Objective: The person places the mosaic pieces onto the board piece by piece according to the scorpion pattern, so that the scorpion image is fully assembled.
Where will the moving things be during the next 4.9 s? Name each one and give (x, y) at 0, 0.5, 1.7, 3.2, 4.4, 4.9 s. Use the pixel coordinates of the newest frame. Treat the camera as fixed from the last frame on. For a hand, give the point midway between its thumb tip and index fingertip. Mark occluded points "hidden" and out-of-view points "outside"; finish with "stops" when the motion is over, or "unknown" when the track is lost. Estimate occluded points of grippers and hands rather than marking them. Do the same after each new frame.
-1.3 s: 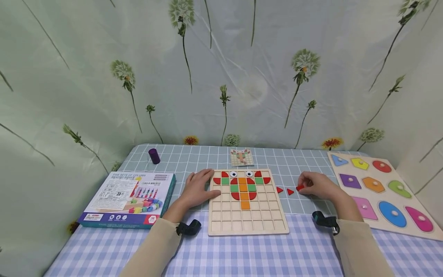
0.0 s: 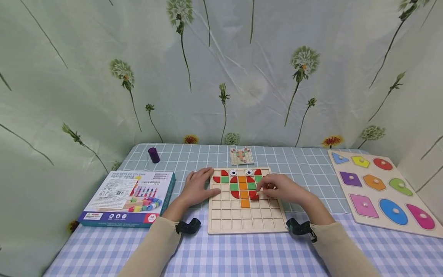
red quarter-circle mosaic piece: (255, 197) (255, 199) (247, 209) stops
right hand: (259, 193) (254, 201) (241, 209) (243, 213) (275, 186) (277, 189)

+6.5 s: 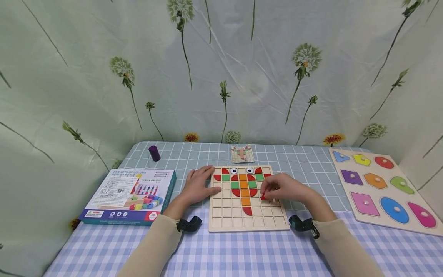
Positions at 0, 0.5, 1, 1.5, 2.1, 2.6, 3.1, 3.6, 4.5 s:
red triangle mosaic piece: (263, 197) (258, 209) (256, 212) stops
red triangle mosaic piece: (291, 189) (291, 189) (291, 189) (291, 189) (291, 189) (290, 188) (286, 187) (276, 187) (259, 207)
right hand: (262, 197) (256, 209) (253, 214) (256, 208) (282, 185) (288, 192) (283, 190) (272, 189) (256, 210)

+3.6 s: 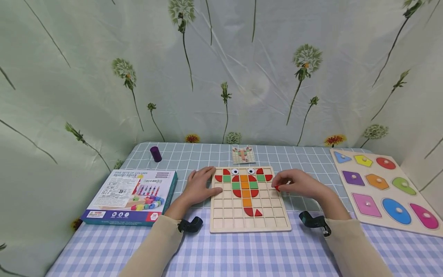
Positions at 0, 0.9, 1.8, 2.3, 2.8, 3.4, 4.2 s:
red triangle mosaic piece: (277, 188) (260, 208) (258, 220) stops
right hand: (274, 189) (257, 211) (255, 220) stops

